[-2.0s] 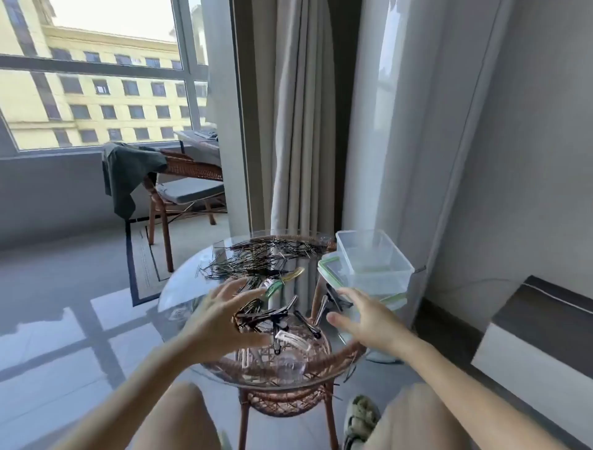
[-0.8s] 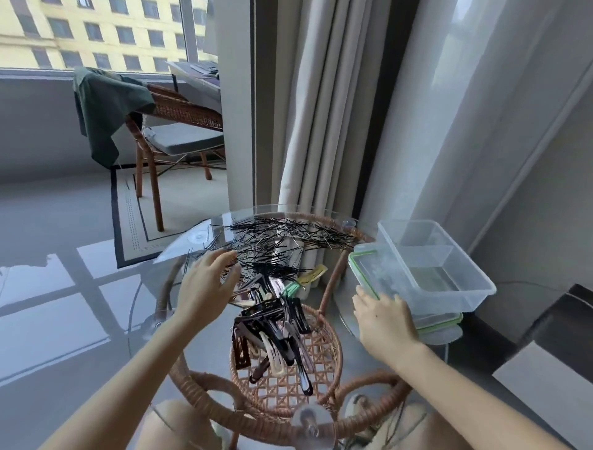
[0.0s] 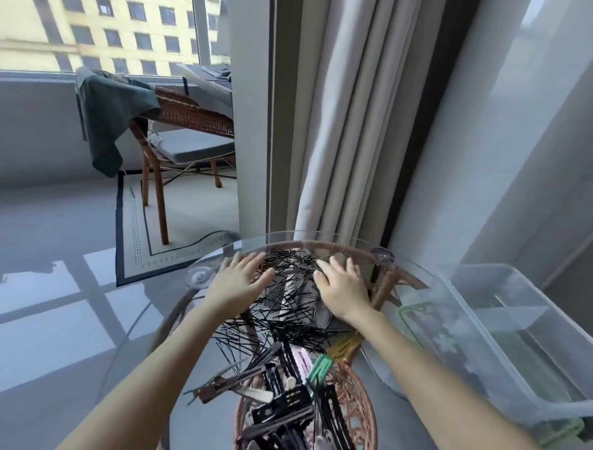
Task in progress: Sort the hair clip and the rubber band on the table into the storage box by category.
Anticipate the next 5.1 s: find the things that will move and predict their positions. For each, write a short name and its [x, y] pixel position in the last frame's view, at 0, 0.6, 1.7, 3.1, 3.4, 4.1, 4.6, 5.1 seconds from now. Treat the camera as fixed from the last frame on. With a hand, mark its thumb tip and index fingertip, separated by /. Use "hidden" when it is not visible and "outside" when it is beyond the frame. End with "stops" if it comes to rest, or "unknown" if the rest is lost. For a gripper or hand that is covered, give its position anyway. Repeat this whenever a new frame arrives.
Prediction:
clear plastic storage box: [517, 339] [517, 339] [517, 339] [485, 341] [448, 343] [450, 357] stops
green-rimmed box lid: [473, 371] [473, 371] [473, 371] [451, 368] [427, 371] [435, 388] stops
pile of black bobby pins: [283, 302] [279, 307] [291, 333] [286, 339] stops
bunch of dark and cream hair clips: hidden hidden hidden hidden hidden [333, 445] [447, 389] [438, 371]
left hand: [280, 270]/[266, 250] [264, 247]/[265, 241] [261, 332]/[247, 300] [422, 369]/[408, 347] [358, 354]/[356, 336] outside/[299, 396] outside [287, 449]/[300, 434]
right hand: [316, 268]/[317, 257] [287, 247]/[284, 242] [332, 341]/[331, 309] [484, 434]/outside [411, 425]/[425, 398] outside/[328, 416] [450, 408]/[444, 370] [457, 368]/[439, 346]

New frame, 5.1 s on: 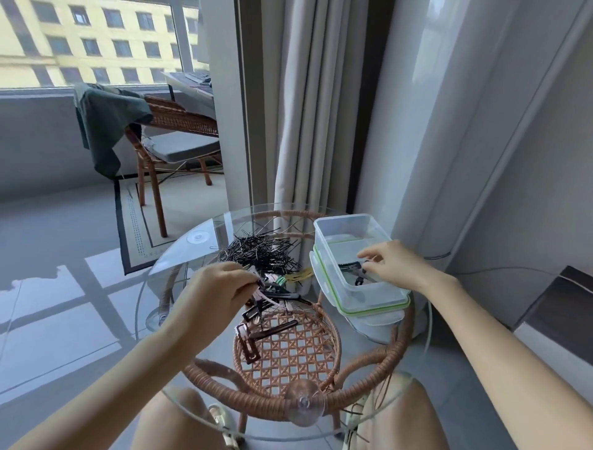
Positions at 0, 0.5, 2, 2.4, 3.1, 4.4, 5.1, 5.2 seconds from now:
bunch of dark and cream hair clips: [355, 270] [372, 271] hidden hidden hidden hidden hidden hidden
bunch of brown and black hair clips: [250, 329] [367, 264] hidden hidden hidden hidden hidden hidden
dark hair clips: hidden hidden [304, 297] [360, 272] hidden hidden hidden hidden
black snap hair clip: hidden hidden [250, 311] [339, 236] hidden hidden hidden hidden
black snap hair clip: hidden hidden hidden hidden [253, 292] [363, 250] hidden hidden
bunch of beige and dark hair clips: hidden hidden [230, 282] [232, 282] [234, 281] [242, 276] [377, 242] [368, 262]
left hand: [252, 294]/[259, 286] [369, 254]/[364, 257] [246, 316]/[243, 313] [345, 240]/[329, 247] [245, 300]/[238, 271] [241, 269]/[244, 258] [371, 240]/[372, 238] [361, 262]/[363, 258]
right hand: [363, 264]/[356, 255] [417, 257]/[407, 255] [315, 299]/[307, 287] [357, 261]/[350, 263] [251, 334]/[282, 277] [363, 244]/[365, 256] [427, 241]/[422, 253] [425, 243]/[421, 256]

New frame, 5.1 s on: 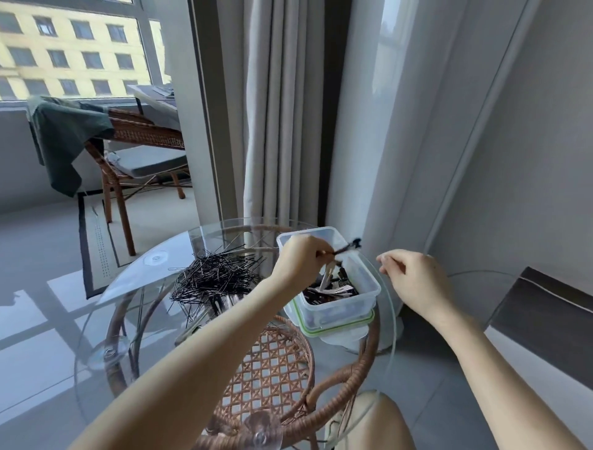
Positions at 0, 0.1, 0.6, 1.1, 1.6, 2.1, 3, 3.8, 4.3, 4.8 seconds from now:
bunch of beige and dark hair clips: [335, 258] [328, 279] [329, 285] hidden hidden hidden hidden hidden hidden hidden
green hair clip: [213, 327] [213, 327] [213, 327] [213, 327] [213, 327] [199, 355] [327, 293] stops
wide black hair clip: [210, 345] [210, 345] [210, 345] [210, 345] [215, 341] [183, 362] [253, 284] hidden hidden hidden
pink and black hair clips: [215, 318] [215, 318] [215, 318] [215, 318] [215, 318] [215, 318] hidden [223, 307] [225, 304] [243, 310]
black and beige hair clips: hidden hidden hidden hidden hidden [180, 335] [180, 335] [185, 325] [172, 336] [159, 347]
left hand: [331, 255]/[332, 253] [323, 278]/[325, 274] [327, 276]/[318, 277] [227, 315]/[222, 306] [220, 340]/[216, 338] [189, 358]/[196, 343] [253, 291]/[258, 289] [208, 328]/[179, 335] [177, 330]/[174, 338] [163, 336]/[160, 347]
right hand: [386, 254]/[382, 266] [384, 257]/[381, 270] [346, 264]/[344, 274] [265, 320]/[253, 291] [251, 295]/[247, 303] [252, 352]/[241, 357] [343, 265]/[338, 261] [217, 306]/[241, 308] [245, 307]/[238, 306] [255, 319]/[259, 294]

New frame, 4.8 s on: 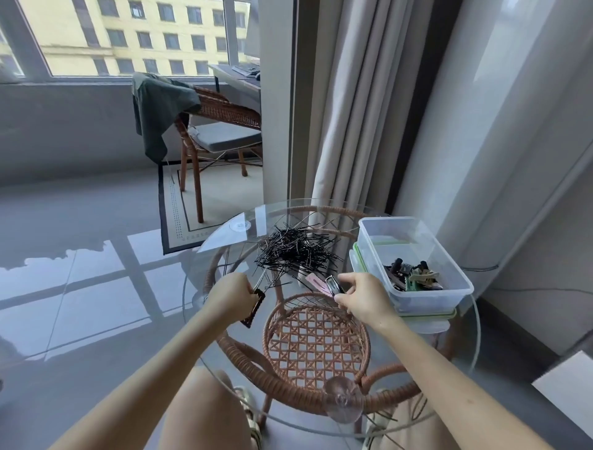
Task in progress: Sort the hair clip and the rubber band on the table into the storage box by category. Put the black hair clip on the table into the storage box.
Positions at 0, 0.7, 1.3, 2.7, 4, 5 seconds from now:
clear plastic storage box: [411, 264] [411, 264] [411, 264] [411, 264] [411, 271] [420, 287]
green-rimmed box lid: [401, 289] [401, 289] [401, 289] [401, 289] [399, 297] [409, 305]
pile of black bobby pins: [295, 250] [295, 250] [295, 250] [286, 255] [296, 308] [289, 297]
pink and black hair clips: [322, 284] [313, 282] [411, 258] [441, 286] stops
black and beige hair clips: [254, 302] [272, 275] [370, 242] hidden hidden hidden
left hand: [252, 294]/[250, 302] [279, 276]/[276, 280] [369, 240]/[369, 233] [291, 212]/[298, 214] [282, 266]/[283, 265] [280, 320]/[278, 287]
right hand: [334, 294]/[337, 272] [326, 293]/[322, 289] [429, 266]/[431, 264] [294, 221]/[307, 215] [393, 282]/[397, 282] [306, 307]/[304, 286]

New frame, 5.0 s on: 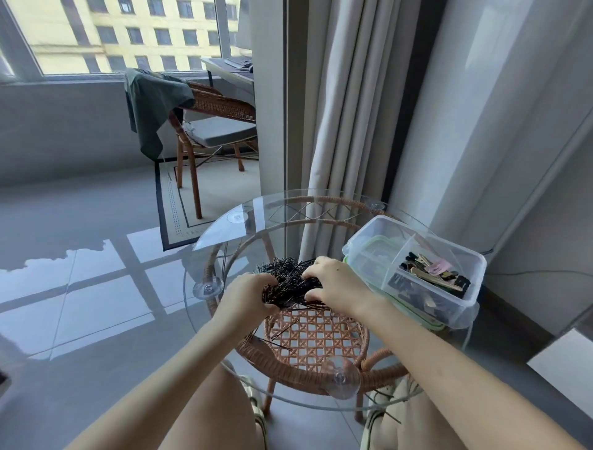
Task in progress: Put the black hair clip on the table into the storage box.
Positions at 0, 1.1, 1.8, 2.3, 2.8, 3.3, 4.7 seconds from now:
small bunch of black bobby pins: hidden [382, 237] [377, 249] [377, 249] [377, 249] [377, 249] hidden
small bunch of black bobby pins: hidden [265, 271] [313, 220] [389, 247] hidden hidden hidden
left hand: [278, 305]/[276, 274] [258, 267]/[264, 274] [311, 208]/[312, 209] [374, 238]/[386, 244] [336, 251]/[332, 225] [282, 323]/[263, 270] [262, 286]/[262, 278]
right hand: [303, 292]/[301, 272] [382, 226]/[379, 226] [409, 203]/[401, 210] [429, 214]/[422, 226] [358, 294]/[356, 264] [292, 312]/[306, 268] [383, 230]/[380, 226]

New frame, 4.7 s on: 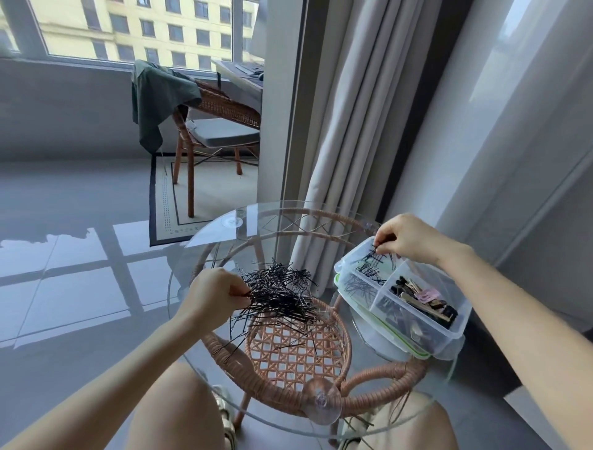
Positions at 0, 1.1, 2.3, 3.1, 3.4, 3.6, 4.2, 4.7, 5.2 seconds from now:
small bunch of black bobby pins: [375, 257] [379, 270] hidden hidden hidden hidden hidden hidden hidden
small bunch of black bobby pins: [250, 297] [381, 224] hidden hidden hidden hidden hidden hidden hidden
small bunch of black bobby pins: hidden hidden hidden [291, 292] [319, 267] [372, 263] [370, 271] hidden hidden
small bunch of black bobby pins: hidden hidden hidden [250, 300] [248, 300] [245, 291] [305, 244] [378, 270] hidden
left hand: [251, 297]/[251, 289] [378, 223]/[376, 219] [256, 331]/[233, 281] [258, 304]/[258, 290] [253, 299]/[255, 291] [249, 290]/[251, 289] [300, 241]/[302, 240] [372, 265]/[368, 264] [312, 239]/[311, 238]
right hand: [377, 252]/[375, 247] [424, 257]/[418, 253] [279, 328]/[302, 278] [289, 291]/[287, 285] [315, 269]/[311, 262] [360, 243]/[360, 248] [389, 238]/[388, 252] [419, 246]/[424, 263] [357, 261]/[355, 274]

